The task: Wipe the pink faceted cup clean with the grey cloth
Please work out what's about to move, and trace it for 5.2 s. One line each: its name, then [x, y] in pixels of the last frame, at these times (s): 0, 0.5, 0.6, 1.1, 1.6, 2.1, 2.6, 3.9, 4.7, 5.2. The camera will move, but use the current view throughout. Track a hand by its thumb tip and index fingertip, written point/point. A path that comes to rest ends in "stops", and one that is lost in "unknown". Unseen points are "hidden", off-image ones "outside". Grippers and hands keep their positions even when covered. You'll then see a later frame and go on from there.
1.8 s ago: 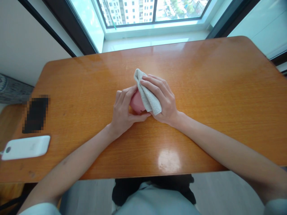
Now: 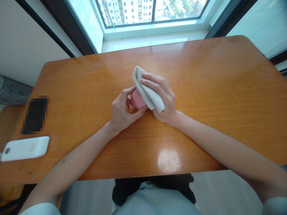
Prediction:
pink faceted cup: [139, 99] [140, 97] [138, 99] [138, 100] [133, 102] [138, 99] [141, 97] [134, 101] [131, 102] [131, 102]
grey cloth: [148, 90] [153, 86] [148, 90] [148, 92] [147, 96] [147, 90] [153, 86] [148, 94] stops
right hand: [147, 104]/[139, 83] [152, 95]/[143, 78] [149, 106]/[140, 83] [149, 108]/[140, 82] [142, 112]/[135, 88] [144, 107]/[139, 81] [148, 104]/[141, 79] [142, 110]/[135, 88] [141, 111]/[135, 89] [143, 111]/[134, 91]

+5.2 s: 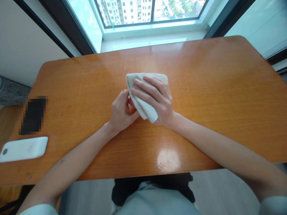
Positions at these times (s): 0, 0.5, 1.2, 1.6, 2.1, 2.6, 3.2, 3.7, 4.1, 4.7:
pink faceted cup: [130, 102] [139, 98] [137, 100] [136, 101] [140, 99] [143, 96] [141, 98] [139, 99] [142, 97] [134, 101]
grey cloth: [146, 95] [149, 89] [147, 95] [148, 93] [146, 94] [154, 84] [145, 97] [148, 89] [152, 86] [148, 94]
left hand: [146, 109]/[137, 95] [145, 106]/[137, 91] [146, 111]/[139, 101] [147, 110]/[138, 98] [146, 110]/[137, 99] [148, 109]/[137, 95] [146, 109]/[137, 100] [147, 108]/[137, 96] stops
right hand: [142, 111]/[133, 91] [147, 104]/[137, 84] [140, 114]/[132, 95] [144, 108]/[137, 87] [142, 110]/[133, 92] [150, 101]/[141, 80] [140, 111]/[130, 94] [145, 106]/[137, 86] [148, 102]/[139, 83] [143, 107]/[136, 88]

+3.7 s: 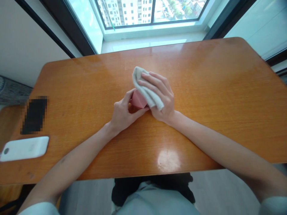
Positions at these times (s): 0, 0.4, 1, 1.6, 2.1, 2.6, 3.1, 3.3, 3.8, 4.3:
pink faceted cup: [139, 99] [142, 97] [135, 101] [142, 96] [143, 96] [144, 94] [144, 93] [144, 94] [141, 94] [140, 95]
grey cloth: [148, 90] [151, 87] [148, 94] [153, 84] [154, 85] [158, 83] [159, 82] [159, 82] [158, 83] [155, 85]
left hand: [147, 108]/[137, 96] [148, 109]/[137, 95] [148, 110]/[137, 96] [148, 109]/[137, 94] [148, 109]/[137, 94] [148, 108]/[138, 92] [144, 107]/[138, 91] [143, 108]/[137, 90] [142, 107]/[133, 85] [142, 106]/[135, 87]
right hand: [145, 106]/[137, 86] [148, 102]/[139, 83] [143, 107]/[136, 89] [151, 100]/[141, 81] [151, 97]/[142, 80] [156, 87]/[147, 76] [158, 84]/[149, 76] [158, 85]/[148, 75] [156, 84]/[147, 75] [154, 89]/[143, 78]

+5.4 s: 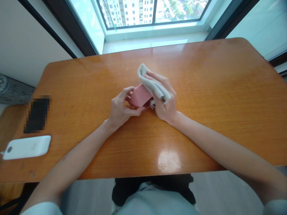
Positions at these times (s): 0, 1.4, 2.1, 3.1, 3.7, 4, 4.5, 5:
pink faceted cup: [141, 96] [132, 103] [126, 104] [136, 106] [129, 103] [141, 96] [142, 94] [145, 100]
grey cloth: [154, 85] [145, 95] [144, 101] [148, 96] [146, 96] [156, 86] [158, 85] [155, 93]
left hand: [145, 107]/[134, 94] [141, 105]/[131, 98] [139, 103]/[130, 99] [146, 113]/[138, 101] [145, 108]/[137, 98] [145, 109]/[136, 95] [143, 107]/[133, 95] [148, 113]/[142, 101]
right hand: [148, 102]/[140, 82] [140, 113]/[132, 94] [136, 116]/[127, 99] [139, 109]/[130, 92] [141, 108]/[135, 94] [154, 88]/[143, 81] [158, 79]/[156, 93] [151, 100]/[140, 86]

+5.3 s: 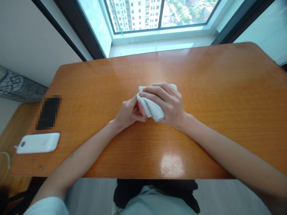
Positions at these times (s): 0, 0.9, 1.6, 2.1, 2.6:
pink faceted cup: [142, 109] [124, 81] [131, 84] [153, 98] [153, 97]
grey cloth: [155, 103] [140, 96] [176, 73] [178, 75] [179, 74]
left hand: [150, 113]/[141, 106] [118, 84]/[131, 92] [121, 81]/[124, 91] [145, 92]/[148, 91] [146, 87]/[149, 93]
right hand: [146, 112]/[138, 95] [138, 111]/[131, 88] [180, 73]/[172, 72] [188, 71]/[179, 78] [190, 70]/[180, 78]

